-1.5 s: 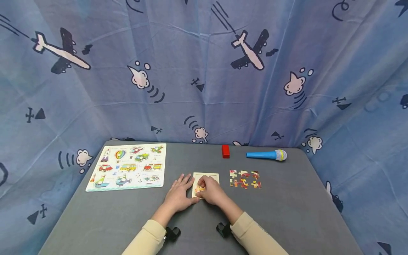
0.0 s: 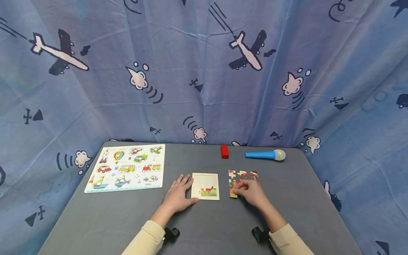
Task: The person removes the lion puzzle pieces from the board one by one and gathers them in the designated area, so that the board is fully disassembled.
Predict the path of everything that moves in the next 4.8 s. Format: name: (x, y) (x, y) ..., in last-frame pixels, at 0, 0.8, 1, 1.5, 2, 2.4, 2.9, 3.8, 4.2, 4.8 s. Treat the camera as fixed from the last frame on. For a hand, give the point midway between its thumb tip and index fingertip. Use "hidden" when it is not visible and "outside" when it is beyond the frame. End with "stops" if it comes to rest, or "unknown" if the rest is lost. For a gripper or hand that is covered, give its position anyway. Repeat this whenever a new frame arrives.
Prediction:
yellow and green edge puzzle piece: (205, 192) (205, 192) (205, 192) (205, 191) (205, 192) (212, 188) (236, 190) (245, 195) stops
right hand: (241, 190) (228, 186) (220, 186) (210, 192) (211, 192) (220, 186) (243, 187) (249, 189) (228, 189) (218, 193)

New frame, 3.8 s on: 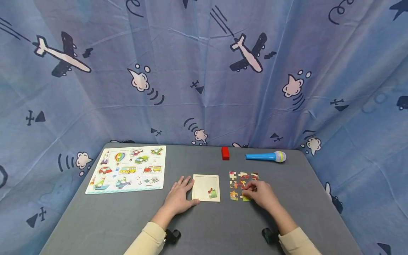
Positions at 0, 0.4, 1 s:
right hand: (250, 191) (229, 190) (219, 194)

